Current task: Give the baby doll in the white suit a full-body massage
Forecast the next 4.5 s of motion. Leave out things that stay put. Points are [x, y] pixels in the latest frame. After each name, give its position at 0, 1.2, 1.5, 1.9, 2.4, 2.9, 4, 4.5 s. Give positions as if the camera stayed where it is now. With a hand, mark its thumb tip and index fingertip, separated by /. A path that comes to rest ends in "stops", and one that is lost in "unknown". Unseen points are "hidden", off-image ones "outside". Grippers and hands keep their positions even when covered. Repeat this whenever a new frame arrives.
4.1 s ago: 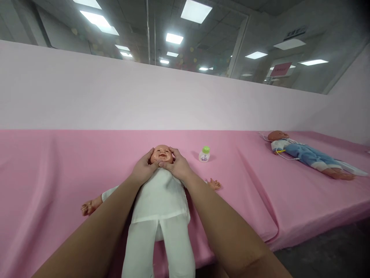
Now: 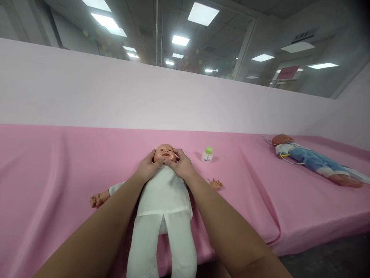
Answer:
left hand: [164, 158]/[158, 150] [110, 203]/[111, 202] [108, 202]/[109, 202] [184, 174]/[182, 169] [189, 152]/[193, 160] [203, 144]/[212, 153] [142, 154]/[161, 154] [138, 153]/[157, 153]
right hand: [164, 161]/[171, 150] [203, 183]/[208, 175] [201, 186]/[205, 178] [208, 156]/[208, 145] [207, 156]/[205, 145] [206, 158]/[203, 145] [149, 234]/[142, 184] [153, 236]/[144, 184]

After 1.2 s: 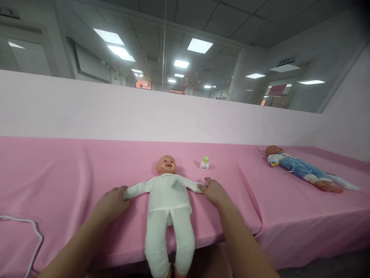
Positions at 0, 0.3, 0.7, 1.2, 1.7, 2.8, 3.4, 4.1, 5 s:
baby doll in white suit: [169, 195] [168, 194] [167, 200] [167, 200] [167, 200] [167, 200] [167, 200] [167, 200] [166, 186]
left hand: [129, 197]/[129, 198] [129, 196]/[129, 197] [185, 175]/[184, 172] [189, 160]/[192, 166] [201, 154]/[208, 161] [154, 160]/[167, 161] [150, 160]/[164, 160] [153, 159]/[168, 159] [165, 185]/[166, 174]
right hand: [200, 185]/[205, 180] [199, 187]/[202, 182] [205, 164]/[206, 155] [205, 164]/[203, 154] [204, 165]/[201, 154] [161, 216]/[155, 181] [164, 216]/[157, 181] [162, 212]/[158, 177] [173, 189]/[169, 174]

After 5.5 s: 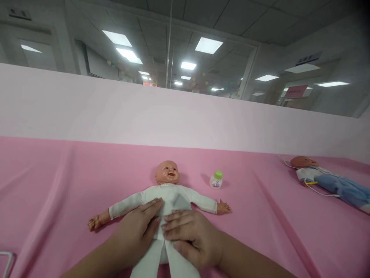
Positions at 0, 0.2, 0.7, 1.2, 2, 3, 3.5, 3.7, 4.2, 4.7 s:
left hand: [159, 219]/[163, 202] [162, 223]/[165, 203] [169, 247]/[184, 232] [156, 200]/[154, 186] [156, 207]/[155, 190] [159, 199]/[160, 188] [159, 203]/[161, 189] [158, 202]/[158, 188] [173, 236]/[184, 220] [154, 197]/[154, 187]
right hand: [173, 248]/[158, 240] [172, 227]/[167, 201] [180, 217]/[182, 193] [179, 231]/[180, 199] unknown

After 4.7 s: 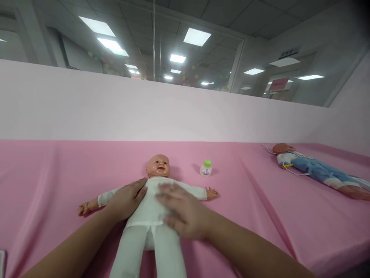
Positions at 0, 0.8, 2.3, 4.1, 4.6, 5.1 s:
baby doll in white suit: [154, 202] [157, 201] [153, 194] stops
left hand: [146, 188]/[147, 179] [126, 197]/[134, 188] [102, 179]/[102, 180] unknown
right hand: [161, 227]/[154, 200] [189, 200]/[191, 187] [195, 171]/[197, 174] [195, 181]/[194, 178] [197, 175]/[196, 176] [194, 177]/[196, 180]

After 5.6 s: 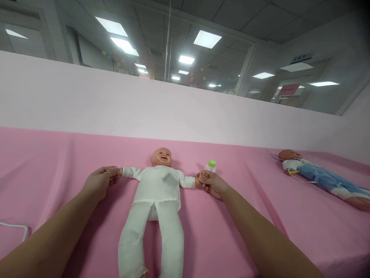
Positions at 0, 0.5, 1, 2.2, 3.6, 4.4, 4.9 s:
right hand: [198, 178]/[199, 177] [199, 175]/[198, 175] [199, 171]/[199, 176] [195, 176]/[197, 177] [187, 167]/[187, 169] [172, 195]/[158, 184] [191, 167]/[190, 169]

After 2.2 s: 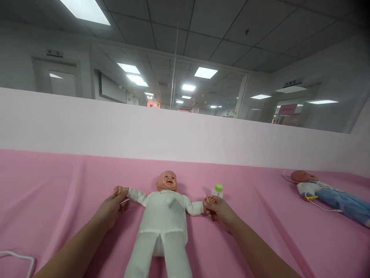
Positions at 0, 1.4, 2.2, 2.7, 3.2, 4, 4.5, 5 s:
left hand: [130, 190]/[129, 192] [131, 190]/[132, 191] [153, 212]/[158, 202] [124, 190]/[124, 193] [149, 203]/[152, 200] [128, 189]/[127, 192] [154, 214]/[160, 211] [130, 191]/[130, 193]
right hand: [203, 202]/[205, 203] [194, 192]/[194, 194] [180, 224]/[166, 211] [198, 192]/[197, 193] [181, 212]/[177, 201] [199, 192]/[199, 193] [181, 223]/[169, 213] [198, 197]/[200, 194]

